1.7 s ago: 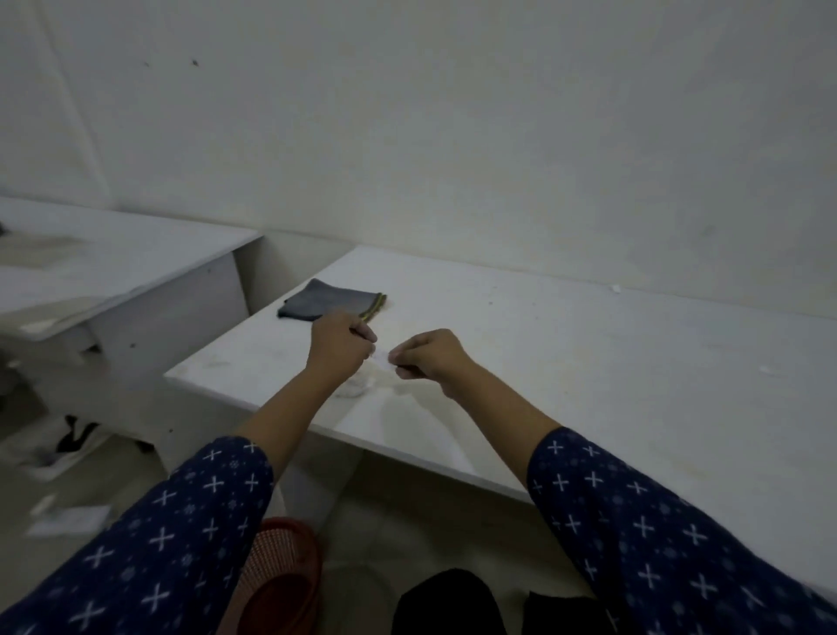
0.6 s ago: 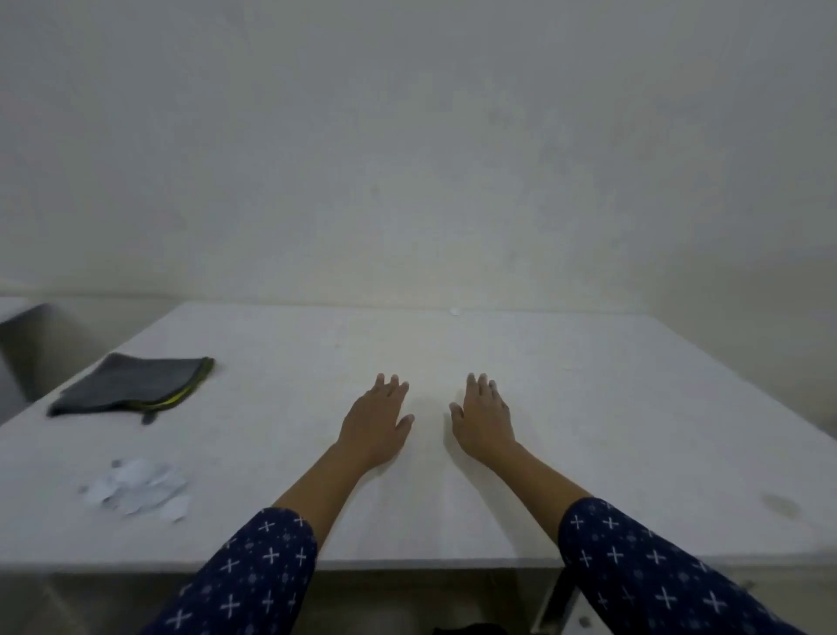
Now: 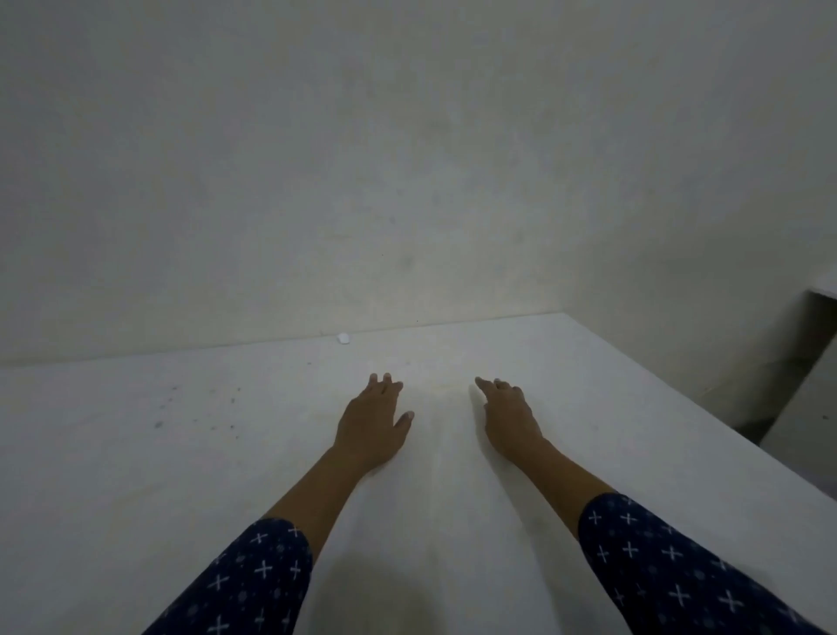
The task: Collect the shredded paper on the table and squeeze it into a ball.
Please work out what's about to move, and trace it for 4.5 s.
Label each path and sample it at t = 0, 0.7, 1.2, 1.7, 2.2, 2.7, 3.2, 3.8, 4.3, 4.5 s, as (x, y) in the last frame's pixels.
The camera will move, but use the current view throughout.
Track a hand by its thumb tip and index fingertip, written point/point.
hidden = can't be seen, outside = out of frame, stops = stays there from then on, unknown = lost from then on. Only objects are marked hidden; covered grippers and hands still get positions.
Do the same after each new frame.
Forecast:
small white paper scrap: (343, 338) (344, 338) (347, 342) (310, 399) (99, 542) outside hidden hidden hidden hidden
small white paper scrap: hidden (391, 347) (379, 347) (308, 400) outside hidden hidden hidden hidden hidden
left hand: (410, 406)/(398, 374) (332, 344)/(344, 339) (345, 348)/(343, 343) (295, 405)/(306, 396) (71, 553)/(93, 533) outside outside outside outside outside
right hand: (498, 404)/(482, 380) (415, 361)/(401, 363) (398, 365)/(391, 363) (337, 411)/(334, 406) (161, 533)/(143, 534) outside outside (96, 633)/outside outside outside

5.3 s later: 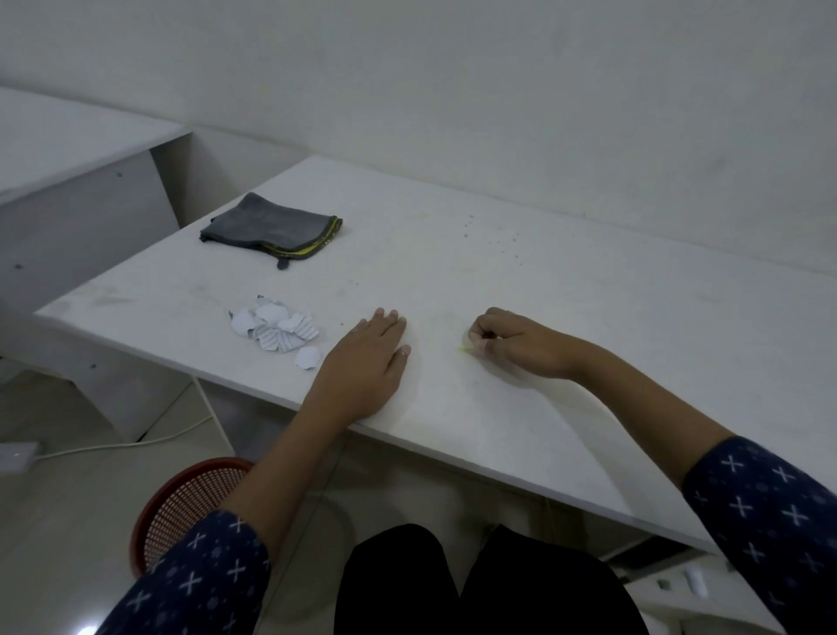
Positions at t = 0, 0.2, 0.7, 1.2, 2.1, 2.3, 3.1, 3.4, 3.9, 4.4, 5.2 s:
translucent yellowish tape strip: (466, 343) (467, 348) (426, 347) (300, 334) hidden hidden hidden hidden hidden hidden hidden
translucent yellowish tape strip: hidden hidden hidden hidden hidden hidden (472, 274) (471, 275) (470, 268) (468, 254) (305, 351)
left hand: (403, 342)/(401, 311) (403, 343)/(402, 311) (360, 323)/(380, 316) (266, 327)/(281, 317) (363, 299)/(368, 316) (419, 282)/(431, 284) (466, 264)/(472, 269) (467, 269)/(471, 273) (467, 264)/(468, 266) (464, 254)/(463, 243) (300, 334)/(302, 334)
right hand: (483, 343)/(481, 353) (483, 349)/(485, 357) (431, 327)/(422, 343) (312, 335)/(319, 336) (404, 302)/(414, 286) (441, 314)/(461, 275) (452, 314)/(468, 276) (452, 313)/(468, 277) (454, 313)/(468, 277) (452, 313)/(466, 279) (357, 335)/(346, 331)

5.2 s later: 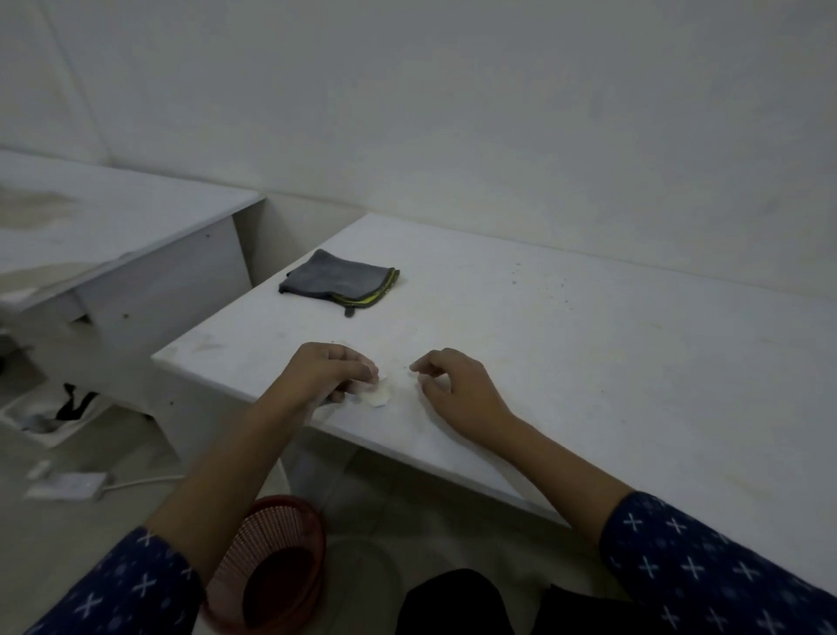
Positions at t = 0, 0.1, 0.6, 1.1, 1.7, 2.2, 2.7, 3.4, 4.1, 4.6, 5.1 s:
left hand: (372, 378)/(374, 377) (368, 389)/(370, 389) (372, 383)/(365, 381) (378, 380)/(353, 366) (492, 327)/(486, 312) (566, 322)/(551, 307) (565, 322)/(550, 310) (568, 318)/(551, 311) (562, 321)/(552, 306) stops
right hand: (423, 379)/(412, 374) (412, 381)/(397, 379) (399, 398)/(373, 399) (399, 407)/(377, 400) (532, 338)/(511, 333) (649, 318)/(637, 306) (656, 320)/(639, 320) (637, 323)/(637, 322) (646, 318)/(648, 319) (653, 326)/(637, 323) (652, 323)/(649, 321)

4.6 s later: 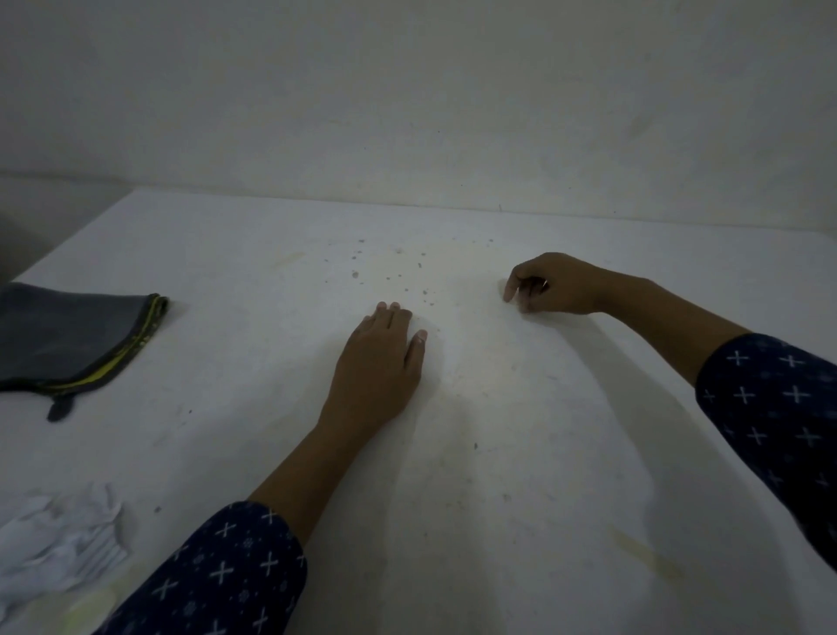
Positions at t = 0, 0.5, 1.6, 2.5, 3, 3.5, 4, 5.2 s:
translucent yellowish tape strip: (521, 302) (521, 298) (446, 406) outside outside outside hidden hidden
left hand: (418, 332)/(404, 305) (418, 332)/(405, 304) (373, 362)/(391, 373) (37, 634)/(22, 597) outside/(28, 619) (65, 605)/(35, 610) (258, 363)/(238, 324) (265, 350)/(246, 308)
right hand: (532, 306)/(513, 305) (530, 303)/(526, 302) (461, 367)/(444, 368) (70, 610)/(31, 618) (88, 597)/(94, 601) (99, 594)/(110, 570) (305, 315)/(299, 318) (312, 244)/(317, 250)

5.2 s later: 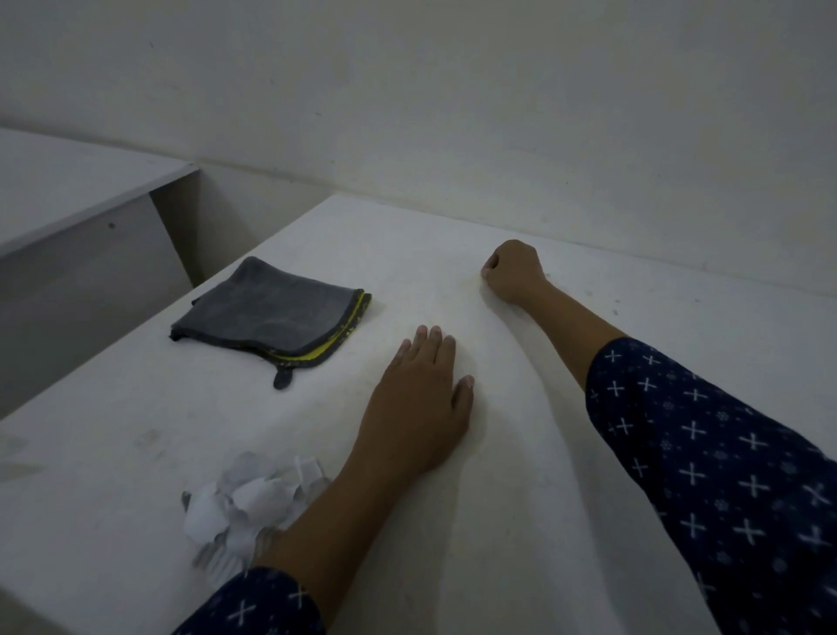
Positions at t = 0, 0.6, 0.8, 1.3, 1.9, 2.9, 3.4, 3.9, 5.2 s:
translucent yellowish tape strip: (475, 279) (473, 280) (480, 276) (476, 277) (476, 281) (414, 496) (304, 593) (308, 607) hidden
left hand: (469, 369)/(451, 321) (469, 365)/(452, 320) (469, 364)/(453, 319) (469, 362)/(453, 313) (466, 363)/(453, 318) (381, 517)/(399, 470) (278, 624)/(266, 594) (291, 605)/(258, 607) outside
right hand: (495, 270)/(496, 276) (495, 271)/(499, 272) (507, 275)/(506, 276) (493, 268)/(491, 275) (489, 280)/(491, 286) (427, 487)/(429, 508) (310, 580)/(333, 577) (307, 594)/(364, 523) outside

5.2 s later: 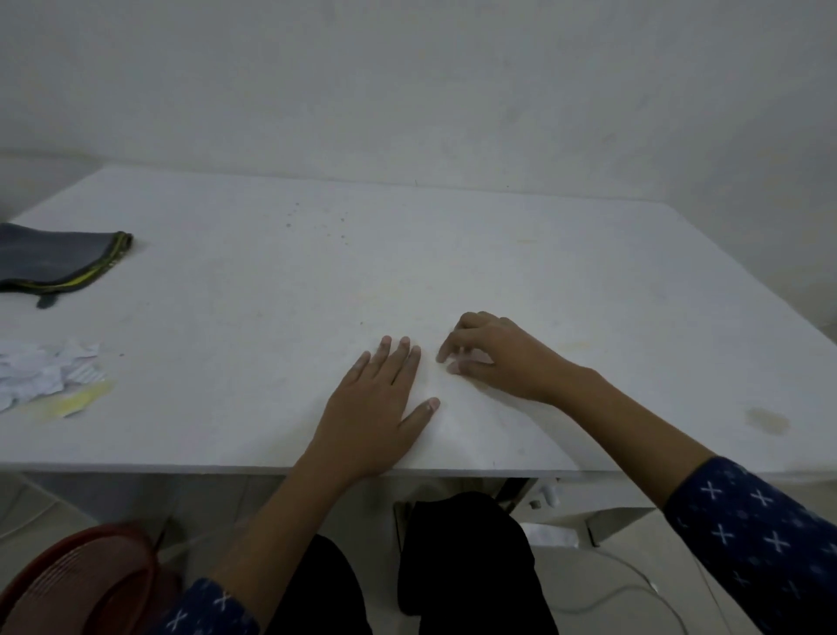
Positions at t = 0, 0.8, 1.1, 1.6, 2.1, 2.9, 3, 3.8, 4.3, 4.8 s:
translucent yellowish tape strip: (464, 376) (464, 376) (466, 376) (474, 375) (353, 334) (17, 400) (24, 400) (42, 402) hidden hidden
left hand: (433, 399)/(417, 336) (436, 397)/(418, 338) (435, 398)/(417, 337) (431, 388)/(410, 327) (358, 344)/(357, 326) (22, 401)/outside (27, 402)/(8, 396) (192, 361)/(180, 347) (525, 389)/(497, 326) (565, 403)/(535, 334)
right hand: (449, 366)/(441, 363) (451, 365)/(435, 365) (451, 365)/(447, 369) (467, 359)/(466, 367) (372, 327)/(365, 329) (55, 377)/(65, 372) (58, 379)/(65, 374) (218, 334)/(208, 323) (538, 333)/(540, 304) (593, 346)/(596, 341)

